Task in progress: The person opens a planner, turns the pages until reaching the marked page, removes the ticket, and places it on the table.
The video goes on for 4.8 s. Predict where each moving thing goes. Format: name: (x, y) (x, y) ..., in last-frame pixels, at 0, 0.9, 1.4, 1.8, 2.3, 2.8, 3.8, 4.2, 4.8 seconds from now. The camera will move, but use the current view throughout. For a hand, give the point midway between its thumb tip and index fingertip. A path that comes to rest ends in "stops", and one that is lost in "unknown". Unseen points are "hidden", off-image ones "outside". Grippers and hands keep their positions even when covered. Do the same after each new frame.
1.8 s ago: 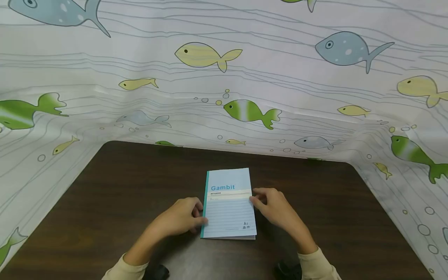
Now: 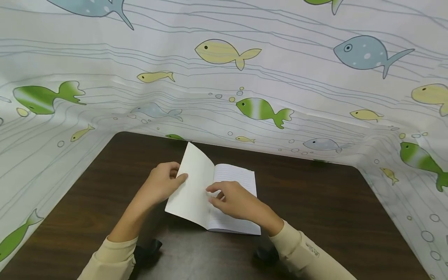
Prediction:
left hand: (182, 174) (173, 189) (173, 199) (170, 199) (169, 200) (169, 201) (165, 199) (164, 196) (164, 195)
right hand: (204, 197) (237, 184) (239, 182) (237, 184) (239, 182) (239, 182) (216, 159) (202, 157) (190, 157)

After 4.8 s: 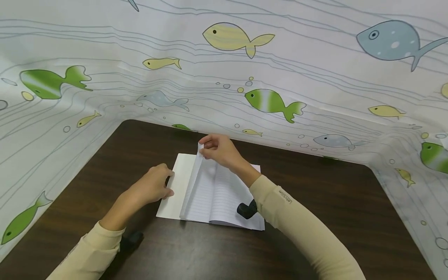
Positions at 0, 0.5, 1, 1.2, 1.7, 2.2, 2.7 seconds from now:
left hand: (168, 186) (169, 179) (171, 181) (166, 185) (169, 189) (172, 195) (172, 197)
right hand: (195, 149) (186, 150) (185, 172) (188, 173) (188, 173) (196, 169) (225, 157)

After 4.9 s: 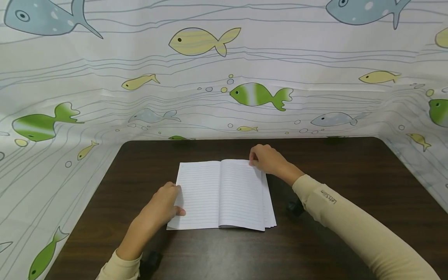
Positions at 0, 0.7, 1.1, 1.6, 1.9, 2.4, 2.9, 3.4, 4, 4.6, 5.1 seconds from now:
right hand: (248, 164) (248, 160) (248, 161) (246, 158) (243, 156) (234, 152) (227, 152) (219, 153) (209, 159) (204, 165) (200, 165)

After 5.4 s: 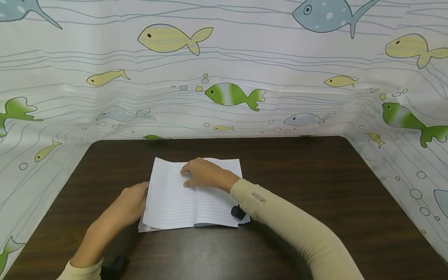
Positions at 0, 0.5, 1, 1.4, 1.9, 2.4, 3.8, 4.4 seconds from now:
left hand: (142, 189) (148, 203) stops
right hand: (178, 180) (179, 183) (188, 171) (203, 161) (221, 162) (223, 168) (226, 160) (226, 155)

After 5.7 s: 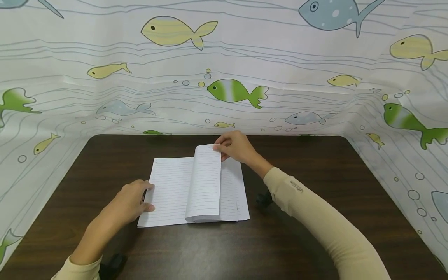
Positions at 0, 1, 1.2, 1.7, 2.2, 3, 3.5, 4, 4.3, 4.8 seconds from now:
left hand: (147, 199) (146, 199) (147, 199) (147, 199) (143, 196) (145, 179) (147, 198) stops
right hand: (210, 149) (193, 151) (189, 153) (180, 158) (174, 161) (178, 177) (179, 178) (183, 166) (188, 161) (200, 160)

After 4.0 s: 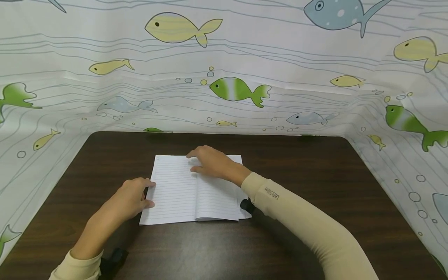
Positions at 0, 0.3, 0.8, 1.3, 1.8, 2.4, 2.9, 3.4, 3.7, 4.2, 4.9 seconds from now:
right hand: (184, 165) (189, 160) (201, 159) (213, 157) (222, 161) (222, 160) (223, 157) (224, 156) (224, 153) (225, 149) (216, 142)

